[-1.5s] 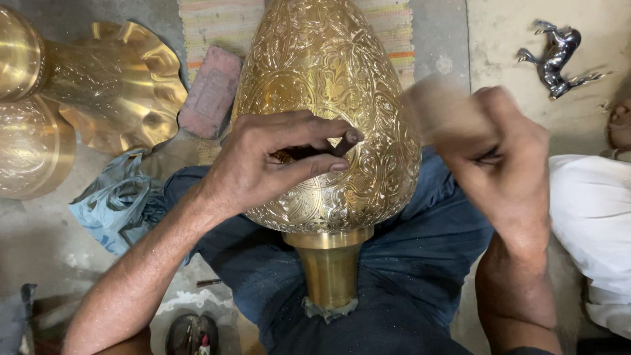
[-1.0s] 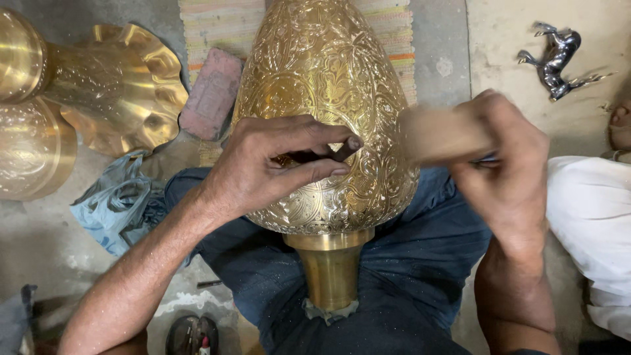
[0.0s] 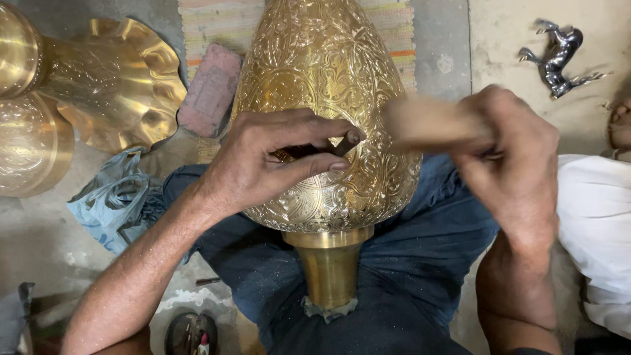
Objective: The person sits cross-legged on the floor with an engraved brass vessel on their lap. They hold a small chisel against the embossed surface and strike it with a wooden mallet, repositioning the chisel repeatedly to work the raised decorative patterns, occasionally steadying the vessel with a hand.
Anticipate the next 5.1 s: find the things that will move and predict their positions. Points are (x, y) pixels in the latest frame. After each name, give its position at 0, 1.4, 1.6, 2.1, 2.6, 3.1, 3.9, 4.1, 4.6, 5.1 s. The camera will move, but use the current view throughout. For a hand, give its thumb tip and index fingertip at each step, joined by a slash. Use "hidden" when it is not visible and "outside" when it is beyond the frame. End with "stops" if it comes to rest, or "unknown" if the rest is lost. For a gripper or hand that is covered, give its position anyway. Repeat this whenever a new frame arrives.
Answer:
small dark metal chisel: (343, 147) (342, 154) (349, 151) (350, 152) (347, 155) (342, 154) (253, 140) (236, 137) (202, 131) (349, 152)
wooden stick mallet: (446, 127) (419, 140) (517, 106) (444, 138) (424, 144) (430, 139) (448, 80) (435, 82) (436, 87) (415, 117)
left hand: (335, 170)/(346, 135) (338, 171)/(348, 136) (340, 171)/(354, 136) (338, 172)/(354, 138) (338, 176)/(357, 140) (328, 166)/(342, 143) (244, 112)/(251, 109) (235, 113)/(243, 118) (213, 120)/(209, 115) (348, 172)/(349, 140)
right hand: (442, 140)/(466, 124) (449, 142)/(454, 133) (446, 149)/(459, 126) (437, 155)/(452, 131) (453, 156)/(468, 134) (446, 148)/(462, 127) (413, 88)/(404, 94) (403, 97)/(392, 91) (406, 95)/(409, 93) (436, 138)/(440, 101)

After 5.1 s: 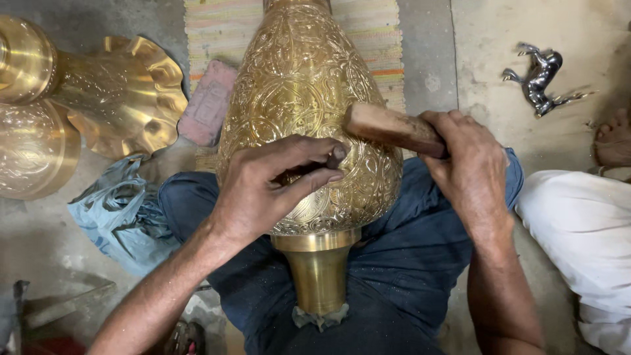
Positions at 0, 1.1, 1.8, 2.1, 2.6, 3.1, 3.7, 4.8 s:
wooden stick mallet: (402, 131) (398, 130) (395, 136) (441, 112) (469, 109) (478, 108) (404, 149) (428, 141)
right hand: (423, 151)/(425, 116) (427, 138)/(432, 117) (416, 143)/(428, 123) (421, 138)/(432, 116) (421, 146)/(437, 120) (416, 145)/(429, 131) (425, 160)/(435, 138) (422, 159)/(435, 149)

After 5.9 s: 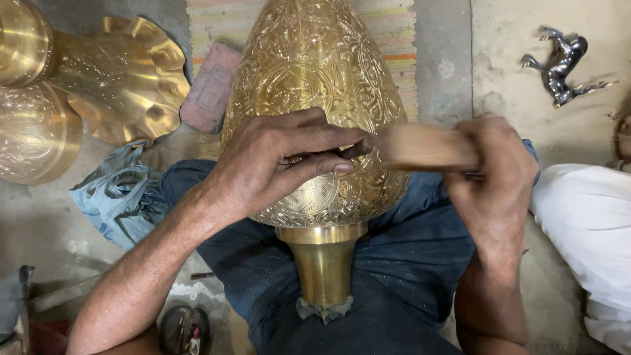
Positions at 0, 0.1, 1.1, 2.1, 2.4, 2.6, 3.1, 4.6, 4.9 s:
small dark metal chisel: (353, 152) (354, 151) (355, 156) (348, 139) (351, 145) (352, 148) (354, 149) (360, 149) (360, 149)
wooden stick mallet: (436, 148) (483, 134) (434, 154) (416, 130) (434, 125) (555, 136) (456, 144) (487, 150) (512, 134)
right hand: (451, 155)/(460, 139) (440, 151)/(452, 147) (451, 151)/(462, 137) (434, 158)/(445, 119) (451, 143)/(472, 119) (462, 128)/(478, 123) (447, 153)/(458, 140) (444, 158)/(461, 138) (438, 149)/(454, 136)

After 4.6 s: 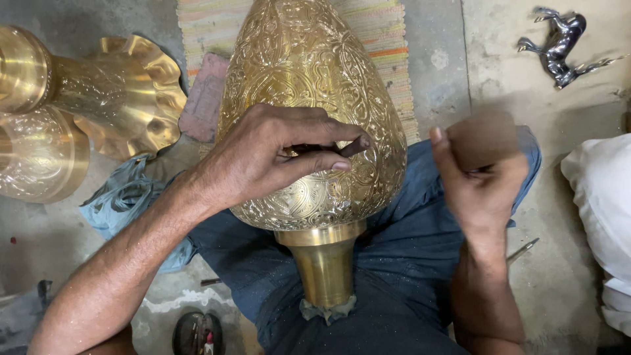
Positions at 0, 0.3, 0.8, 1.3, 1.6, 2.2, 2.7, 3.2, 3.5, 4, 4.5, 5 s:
small dark metal chisel: (351, 149) (351, 149) (353, 151) (349, 155) (356, 155) (350, 159) (358, 155) (306, 104) (324, 126) (329, 136) (332, 131) (332, 132)
wooden stick mallet: (483, 140) (506, 123) (473, 137) (413, 153) (435, 152) (416, 158) (461, 154) (402, 139) (403, 131) (453, 96) (446, 97) (439, 88)
left hand: (341, 171)/(358, 139) (341, 171)/(358, 139) (340, 171)/(359, 140) (340, 175)/(361, 145) (342, 175)/(362, 143) (342, 177)/(365, 149) (340, 173)/(364, 147) (313, 119)/(318, 84) (322, 148)/(333, 115) (322, 157)/(333, 125) stops
right hand: (440, 151)/(455, 129) (431, 143)/(446, 128) (433, 148)/(440, 142) (446, 145)/(457, 141) (443, 148)/(449, 143) (436, 159)/(447, 146) (443, 159)/(459, 148) (422, 166)/(435, 144) (423, 154)/(429, 118) (429, 125)/(451, 95) (431, 130)/(448, 108) (422, 127)/(446, 110)

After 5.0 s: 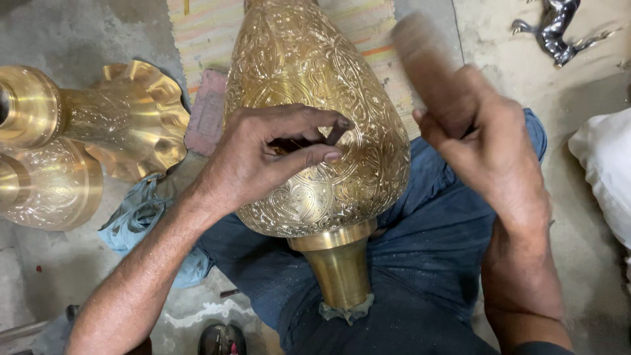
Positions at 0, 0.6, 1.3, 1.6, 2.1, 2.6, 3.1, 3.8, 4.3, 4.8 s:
small dark metal chisel: (334, 135) (333, 134) (332, 132) (303, 113) (290, 133) stops
wooden stick mallet: (437, 81) (412, 104) (400, 111) (398, 106) (380, 85) (317, 48) (323, 51) (332, 58) (319, 42) (333, 56)
left hand: (331, 159)/(338, 125) (328, 155)/(332, 122) (332, 158)/(331, 126) (314, 133)/(308, 99) (307, 142)/(286, 118) (309, 139)/(285, 128) (311, 137)/(289, 130) (312, 140)/(289, 134) stops
right hand: (423, 121)/(445, 102) (421, 119)/(441, 95) (419, 125)/(434, 106) (426, 126)/(435, 102) (410, 94)/(404, 64) (353, 25)/outside (367, 34)/outside (378, 36)/(363, 5) (381, 39)/outside (376, 23)/(372, 2)

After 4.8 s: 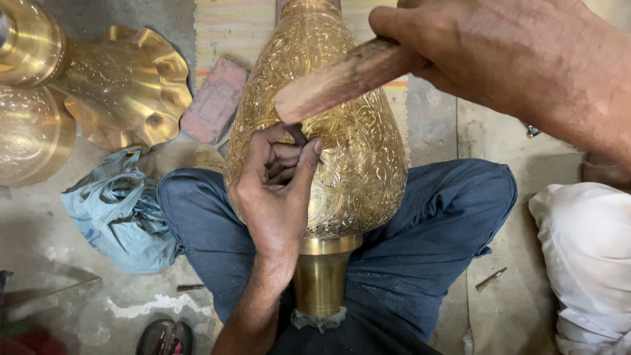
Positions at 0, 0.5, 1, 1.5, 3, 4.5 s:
wooden stick mallet: (355, 77) (352, 83) (354, 54) (343, 36) (352, 67) (343, 27)
right hand: (399, 58)/(400, 40) (403, 62)/(400, 35) (413, 70)/(409, 33) (401, 61)/(418, 43) (404, 72)/(405, 31) (397, 58)/(410, 29)

